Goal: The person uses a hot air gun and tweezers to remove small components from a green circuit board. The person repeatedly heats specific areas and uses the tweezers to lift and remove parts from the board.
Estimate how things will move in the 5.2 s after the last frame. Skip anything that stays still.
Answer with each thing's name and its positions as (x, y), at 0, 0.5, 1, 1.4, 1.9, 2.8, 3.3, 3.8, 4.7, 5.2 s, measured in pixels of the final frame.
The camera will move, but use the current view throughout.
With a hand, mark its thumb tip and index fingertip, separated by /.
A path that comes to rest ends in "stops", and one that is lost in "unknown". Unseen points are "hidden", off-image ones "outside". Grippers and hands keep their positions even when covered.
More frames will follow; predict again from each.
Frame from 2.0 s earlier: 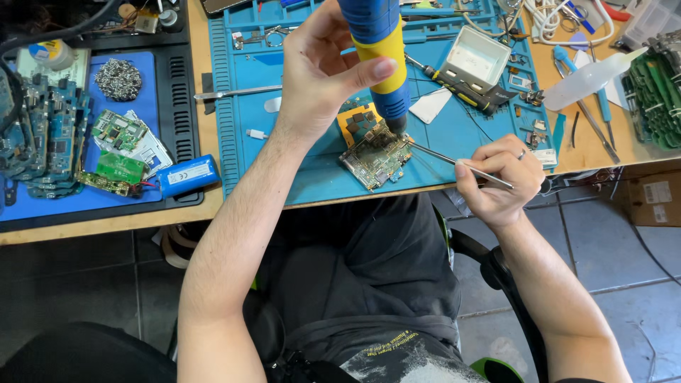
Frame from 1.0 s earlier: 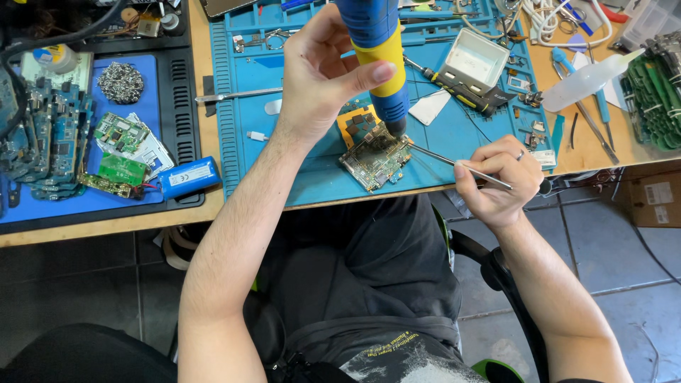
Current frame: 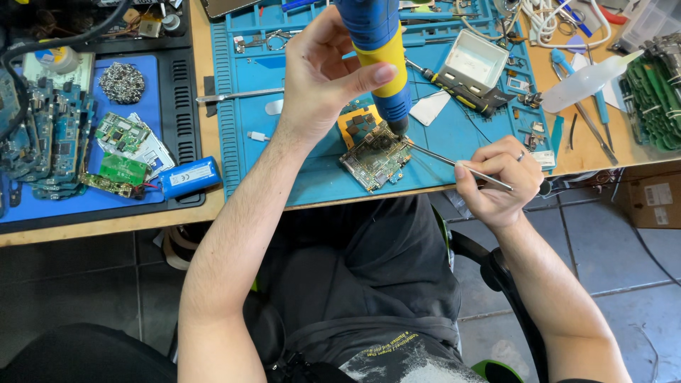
blue and yellow hot air gun: (382, 63) (349, 46) (320, 35) (322, 37) (356, 51) (380, 64) stops
metal tweezers: (462, 167) (475, 155) (432, 124) (427, 114) (481, 138) (473, 157) (464, 167) (459, 174) (453, 168) (453, 168)
left hand: (392, 74)/(381, 29) (350, 46)/(335, 3) (315, 26)/outside (319, 31)/outside (358, 50)/(347, 5) (388, 72)/(375, 28) stops
right hand: (458, 160)/(472, 172) (475, 151)/(488, 165) (431, 119)/(440, 131) (425, 109)/(437, 121) (480, 135)/(492, 147) (475, 152)/(486, 167) (464, 161)/(478, 173) (455, 169)/(469, 177) (451, 164)/(463, 174) (452, 163)/(463, 174)

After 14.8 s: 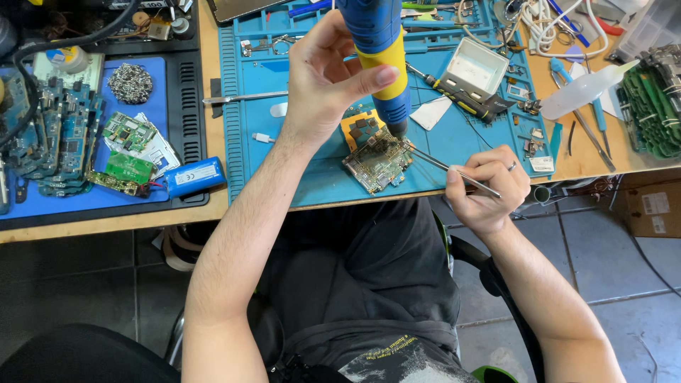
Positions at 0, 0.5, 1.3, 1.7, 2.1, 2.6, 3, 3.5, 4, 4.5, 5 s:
right hand: (452, 165)/(464, 176) (453, 164)/(465, 177) (454, 165)/(465, 176) (454, 163)/(465, 175) (454, 165)/(467, 177) (460, 176)/(472, 187) (452, 182)/(460, 191) (451, 180)/(459, 189) stops

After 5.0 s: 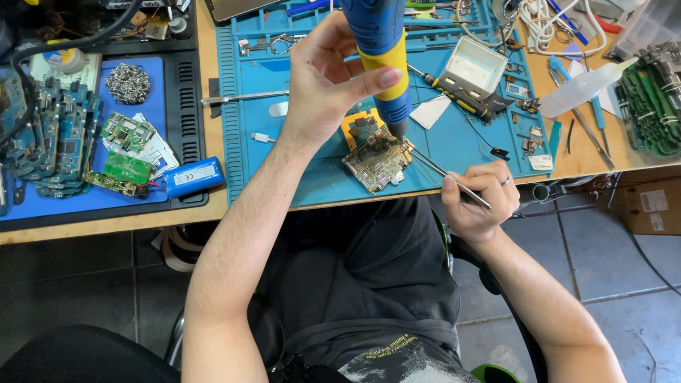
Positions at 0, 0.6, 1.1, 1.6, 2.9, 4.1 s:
blue and yellow hot air gun: (384, 67) (383, 67) (382, 65) (382, 65) (321, 32) (328, 31)
metal tweezers: (449, 178) (452, 177) (452, 176) (453, 179) (425, 123) (437, 113)
left hand: (395, 77)/(383, 38) (394, 77)/(382, 37) (393, 74)/(380, 36) (392, 75)/(380, 37) (333, 27)/outside (338, 31)/outside
right hand: (450, 175)/(458, 186) (454, 174)/(461, 188) (454, 172)/(462, 187) (456, 175)/(464, 190) (425, 117)/(434, 130) (438, 110)/(444, 120)

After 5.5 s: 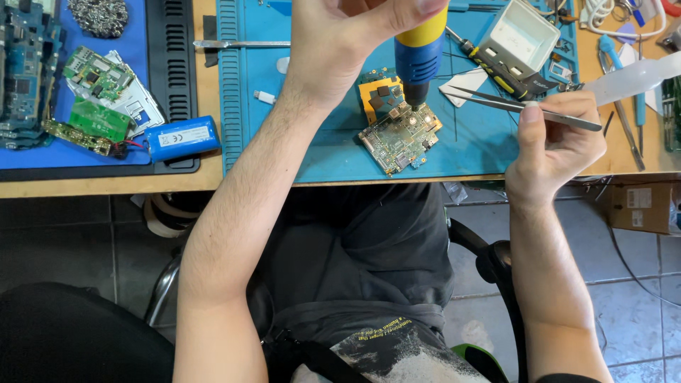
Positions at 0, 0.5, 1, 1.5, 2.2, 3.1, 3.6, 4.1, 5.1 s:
metal tweezers: (521, 107) (522, 108) (529, 109) (544, 116) (543, 110) (535, 107) (511, 129) (492, 138) (488, 136)
right hand: (533, 105)/(534, 119) (535, 105)/(534, 120) (537, 104)/(537, 116) (555, 111)/(547, 115) (552, 108)/(548, 108) (543, 103)/(546, 110) (513, 122)/(529, 131) (494, 130)/(525, 139) (489, 128)/(521, 138)

